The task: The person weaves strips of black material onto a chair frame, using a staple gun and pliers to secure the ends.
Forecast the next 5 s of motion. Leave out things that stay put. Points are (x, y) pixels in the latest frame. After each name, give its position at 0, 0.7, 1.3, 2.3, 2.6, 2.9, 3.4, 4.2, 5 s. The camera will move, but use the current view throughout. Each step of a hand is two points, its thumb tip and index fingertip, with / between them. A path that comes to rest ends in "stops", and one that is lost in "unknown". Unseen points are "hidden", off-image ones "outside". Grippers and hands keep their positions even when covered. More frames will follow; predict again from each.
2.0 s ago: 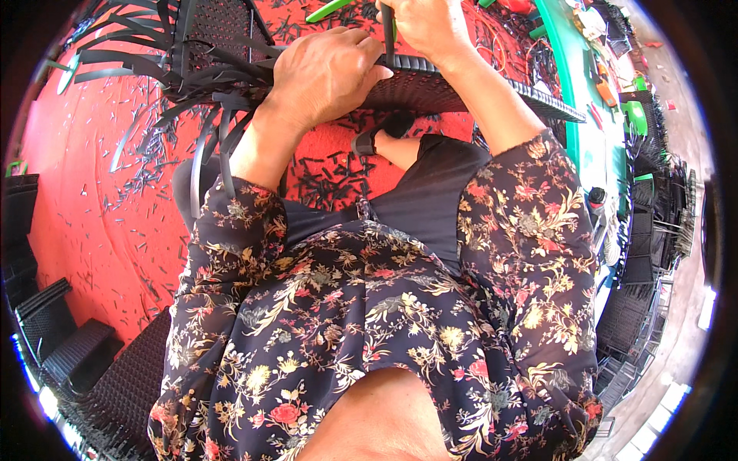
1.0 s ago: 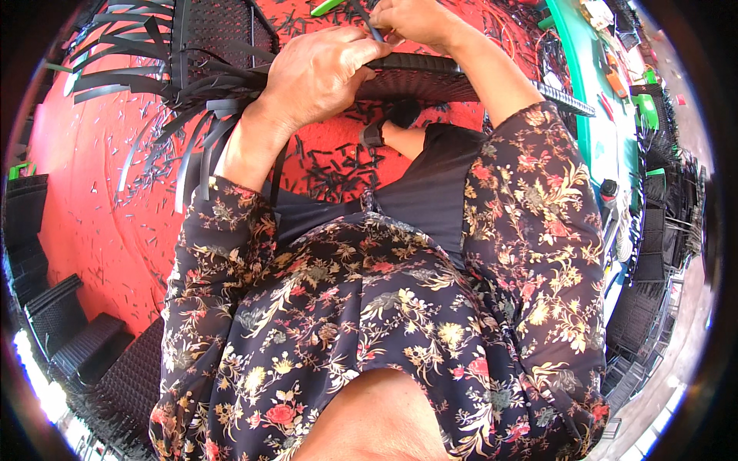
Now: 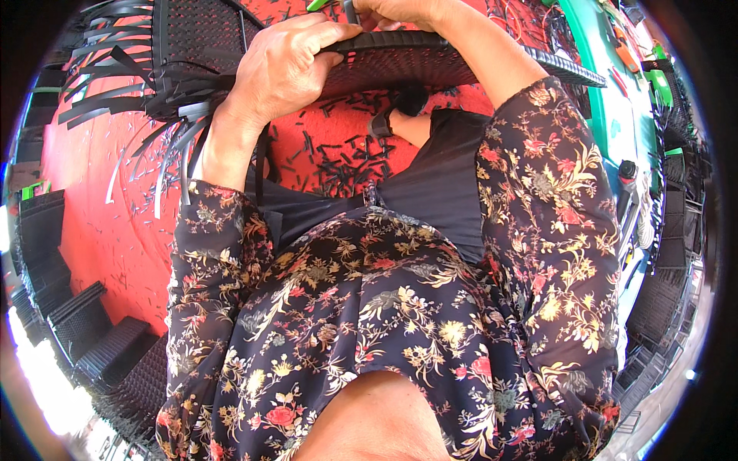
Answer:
black woven chair: (375, 65) (375, 75) (378, 74) (352, 83) (353, 77) (358, 79) (359, 68) (377, 55) (363, 45)
black plastic weaving strip: (349, 14) (357, 31) (368, 35) (352, 54) (354, 47) (354, 38) (349, 5) hidden outside
left hand: (330, 54)/(353, 30) (344, 64)/(363, 42) (348, 69)/(364, 47) (345, 56)/(360, 36) (346, 51)/(362, 27) (355, 43)/(363, 24) (347, 33)/(338, 15) (348, 1)/(327, 0) outside
right hand: (353, 7)/(341, 12) (374, 40)/(363, 43) (374, 47)/(361, 45) (361, 65)/(363, 58) (368, 85)/(378, 86) (355, 39)/(364, 45) outside outside (607, 195)/(611, 199)

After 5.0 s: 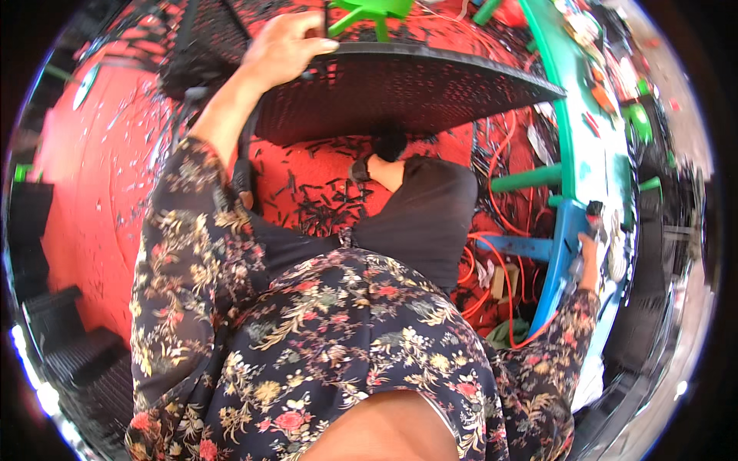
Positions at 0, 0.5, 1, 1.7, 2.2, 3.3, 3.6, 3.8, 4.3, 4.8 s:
black woven chair: (363, 92) (355, 79) (331, 75) (330, 81) (326, 79) (384, 93) (363, 88) (359, 86) (342, 89) (336, 88)
grey pneumatic staple gun: (589, 226) (643, 172) (394, 98) (392, 99) (386, 95) (593, 203) (589, 236) stops
yellow-handled pliers: hidden hidden (591, 331) (591, 331) (591, 331) (591, 331) (591, 331) (591, 331) (618, 295) (387, 51)
black plastic weaving strip: (325, 21) outside outside hidden hidden (301, 18) (238, 8) (231, 9) (304, 25) (334, 40)
left hand: (334, 43)/(317, 39) (345, 16)/(328, 14) outside (363, 1)/outside outside (315, 34)/(310, 28) (266, 36)/(266, 30) (255, 34)/(256, 26) (305, 47)/(315, 30) (318, 43)/(331, 31)
right hand: (578, 234)/(583, 238) (616, 191)/(625, 185) (384, 156)/(393, 107) (367, 153)/(372, 125) (365, 149)/(377, 109) (570, 218)/(598, 210) (580, 238)/(603, 239) (581, 311)/(594, 318) (608, 291)/(625, 284) (418, 81)/(420, 31)

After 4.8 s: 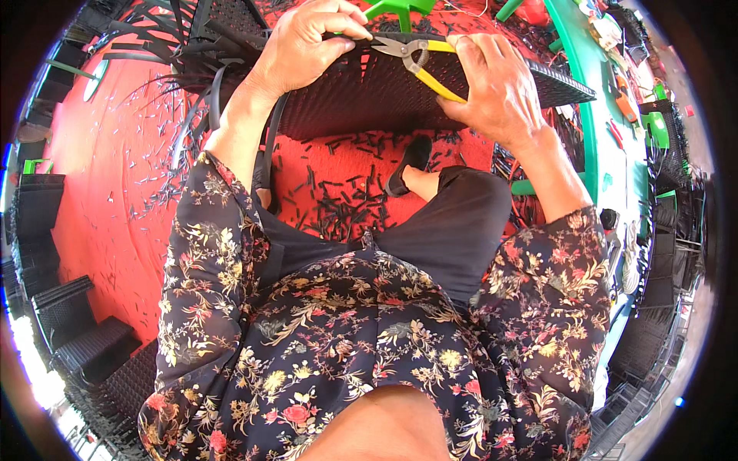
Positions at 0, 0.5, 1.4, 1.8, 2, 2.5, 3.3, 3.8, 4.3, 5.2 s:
black woven chair: (369, 92) (361, 99) (360, 119) (360, 119) (354, 123) (362, 154) (352, 183) stops
yellow-handled pliers: (422, 58) (413, 54) (594, 324) hidden hidden hidden (539, 293) stops
black plastic weaving strip: (367, 41) (358, 62) hidden hidden hidden hidden hidden hidden hidden hidden
long black plastic weaving strip: hidden hidden hidden (361, 91) (365, 92) (402, 141) (444, 254) (437, 256) (398, 277) (390, 273)
left hand: (350, 44)/(363, 33) (345, 46)/(361, 39) (336, 19)/(346, 2) (345, 31)/(360, 18) (344, 30)/(362, 19) (381, 107)/(379, 83) (385, 235)/(402, 184) (382, 242)/(389, 218) (379, 239)/(389, 210) (379, 234)/(388, 209)
right hand: (450, 88)/(454, 38) (449, 70)/(440, 33) (596, 308)/(612, 316) (401, 115)/(406, 88) (368, 103)/(373, 87) (401, 175)/(423, 165) (406, 250)/(416, 245) (406, 245)/(413, 241) (405, 234)/(410, 208) (401, 233)/(407, 203)

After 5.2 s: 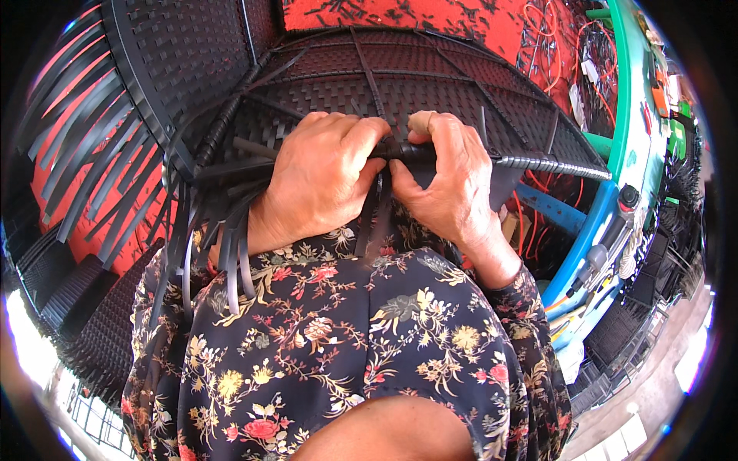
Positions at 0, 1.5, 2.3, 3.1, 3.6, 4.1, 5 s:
black woven chair: (346, 92) (263, 62) (231, 37) (218, 42) (202, 41) (209, 40) (217, 40)
long black plastic weaving strip: (381, 219) (426, 149) (441, 103) (448, 119) (459, 135) (446, 170) (479, 132)
left hand: (371, 163)/(387, 131) (381, 73)/(387, 61) (385, 48)/(381, 31) (388, 55)/(383, 40) (390, 44)/(383, 30) (378, 48)/(379, 32) (382, 56)/(374, 23)
right hand: (400, 165)/(414, 127) (414, 86)/(426, 43) (420, 59)/(423, 20) (402, 51)/(409, 41) (398, 54)/(417, 19) (407, 61)/(400, 16) (413, 78)/(405, 67)

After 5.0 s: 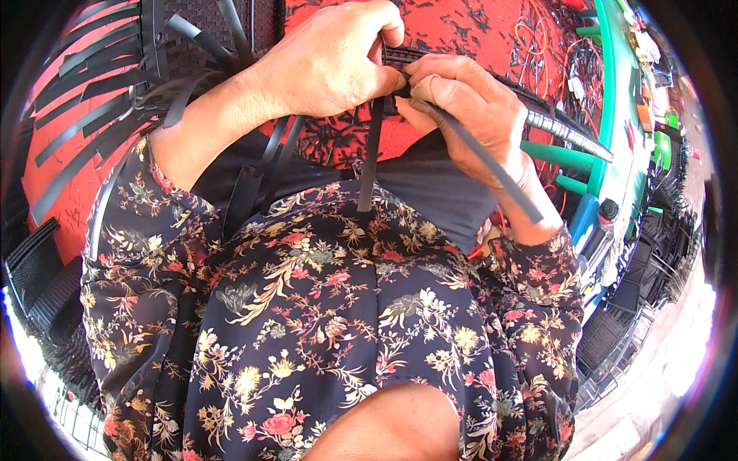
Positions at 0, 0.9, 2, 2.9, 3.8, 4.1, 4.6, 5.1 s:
black woven chair: (242, 46) (268, 73) (323, 78) (326, 74) (337, 77) (335, 75) (339, 81) (354, 86)
long black plastic weaving strip: (479, 152) (449, 72) (429, 229) (442, 120) (362, 72) (352, 71) (358, 102) (360, 112)
left hand: (395, 79)/(389, 46) (370, 119)/(376, 79) (360, 163)/(366, 120) (367, 154)/(368, 112) (367, 161)/(369, 144) (368, 167)/(382, 137) (365, 167)/(373, 143) (355, 171)/(370, 147)
right hand: (421, 100)/(416, 90) (396, 114)/(390, 104) (389, 179)/(386, 171) (384, 149)/(403, 143) (367, 120)/(385, 129) (362, 124)/(376, 131) (364, 103)/(370, 116) (398, 158)/(406, 146)

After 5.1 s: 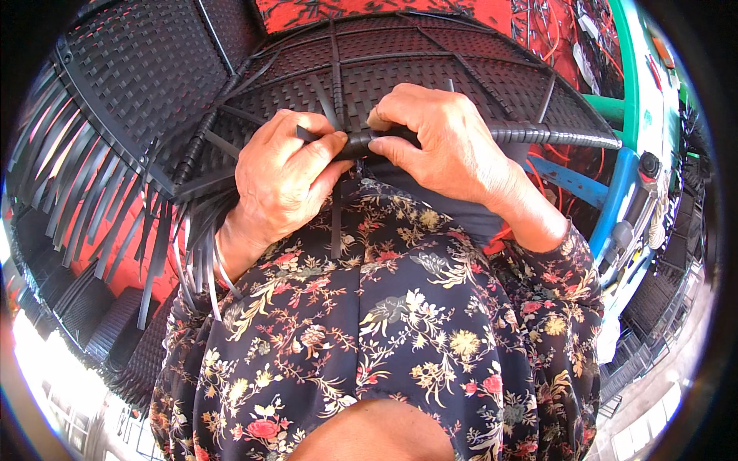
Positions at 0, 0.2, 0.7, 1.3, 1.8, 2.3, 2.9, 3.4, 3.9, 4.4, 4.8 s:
black woven chair: (311, 83) (313, 85) (313, 87) (319, 84) (325, 76) (343, 72) (396, 75) (333, 80) (294, 90) (297, 92) (302, 90)
grey pneumatic staple gun: (639, 198) (639, 198) (639, 198) (639, 198) (639, 198) (639, 198) (637, 201) (650, 202) (470, 144) (426, 151) (433, 152)
long black plastic weaving strip: (327, 106) (310, 135) (326, 132) (322, 129) (328, 113) hidden hidden (364, 99) (354, 99) (368, 99) (371, 99)
left hand: (341, 166)/(344, 140) (339, 165)/(341, 142) (350, 165)/(347, 147) (347, 164)/(346, 144) (347, 153)/(351, 132) (348, 153)/(353, 128) (359, 147)/(359, 122) (377, 144)/(376, 119) (361, 145)/(357, 118) (377, 145)/(371, 122) (381, 146)/(376, 122)
right hand: (376, 144)/(385, 129) (374, 151)/(388, 131) (385, 155)/(390, 132) (383, 154)/(390, 135) (368, 148)/(391, 123) (368, 141)/(388, 119) (628, 193)/(640, 200) (637, 205)/(645, 199) (517, 239)/(514, 207) (490, 225)/(469, 181) (496, 213)/(493, 211)

